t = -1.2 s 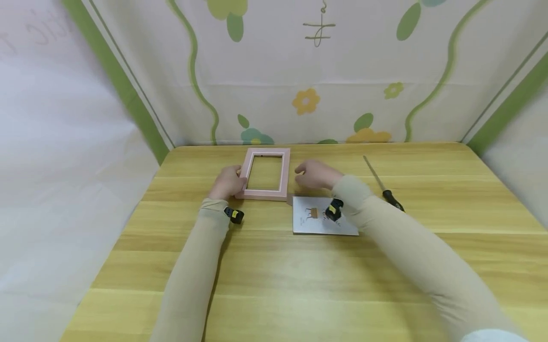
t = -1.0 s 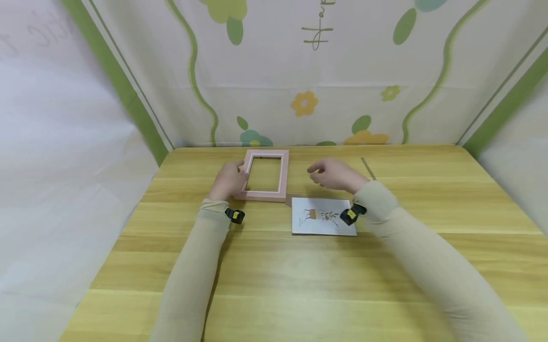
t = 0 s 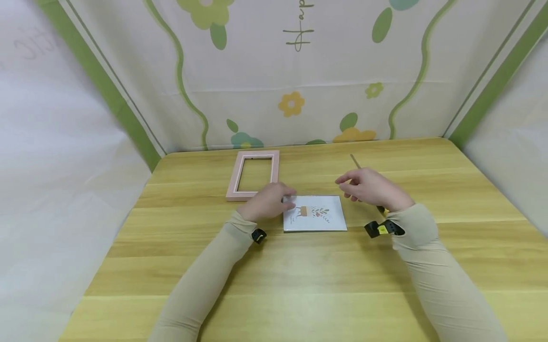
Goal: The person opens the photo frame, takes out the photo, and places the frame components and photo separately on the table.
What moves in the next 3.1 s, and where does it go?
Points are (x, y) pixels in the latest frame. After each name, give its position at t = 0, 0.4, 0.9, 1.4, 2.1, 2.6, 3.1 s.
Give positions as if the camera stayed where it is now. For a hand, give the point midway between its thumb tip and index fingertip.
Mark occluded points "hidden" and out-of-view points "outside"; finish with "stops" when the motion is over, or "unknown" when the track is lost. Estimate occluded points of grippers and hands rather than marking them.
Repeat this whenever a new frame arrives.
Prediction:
left hand: (297, 201) (298, 203) (298, 207) (298, 211) (294, 216) (292, 209) unknown

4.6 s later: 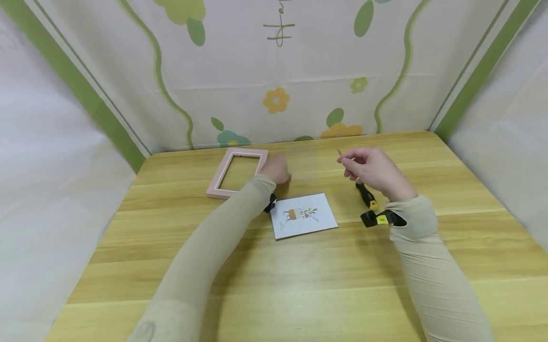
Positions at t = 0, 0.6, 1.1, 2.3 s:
left hand: (287, 174) (297, 205) (292, 211) unknown

